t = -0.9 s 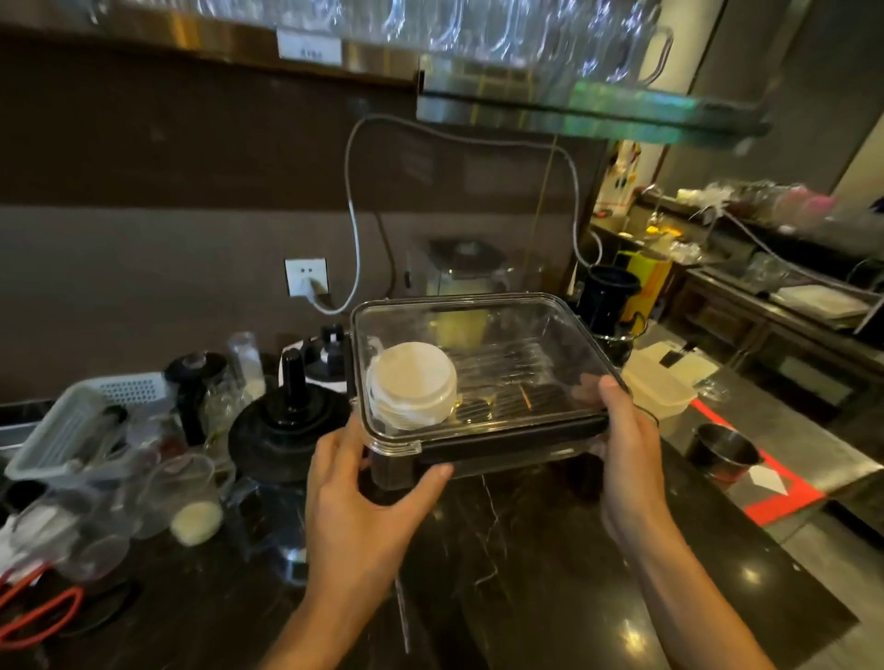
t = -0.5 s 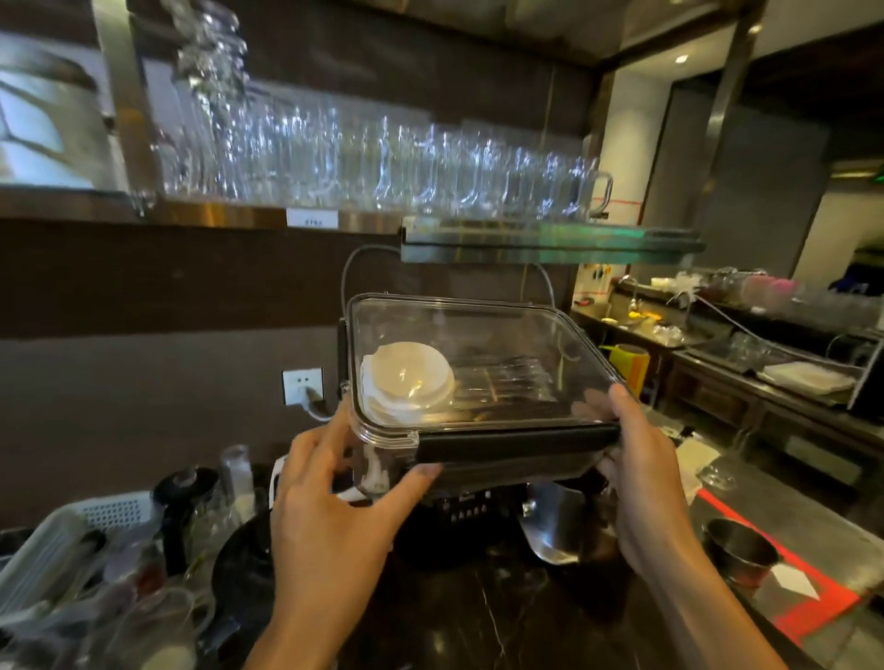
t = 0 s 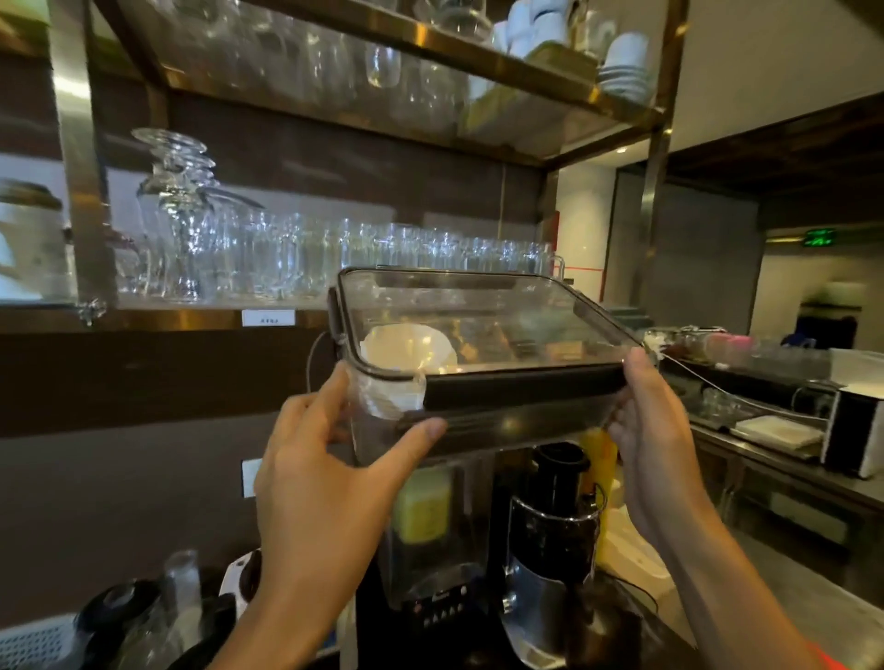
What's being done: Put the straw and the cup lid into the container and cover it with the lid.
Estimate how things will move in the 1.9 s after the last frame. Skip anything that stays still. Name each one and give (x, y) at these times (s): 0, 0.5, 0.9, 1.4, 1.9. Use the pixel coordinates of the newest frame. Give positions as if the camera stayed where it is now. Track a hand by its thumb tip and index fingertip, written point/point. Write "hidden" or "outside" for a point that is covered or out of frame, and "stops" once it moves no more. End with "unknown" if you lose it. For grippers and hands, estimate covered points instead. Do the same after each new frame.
clear lidded container with black clips: (483, 366) (558, 276) (581, 262) (573, 277) (560, 278)
left hand: (443, 431)/(379, 367) (529, 290)/(507, 273) (547, 277)/(533, 258) (549, 289)/(531, 279) (542, 291)/(525, 276)
right hand: (633, 344)/(586, 343) (629, 298)/(626, 279) (642, 267)/(643, 260) (625, 282)/(624, 272) (611, 292)/(620, 281)

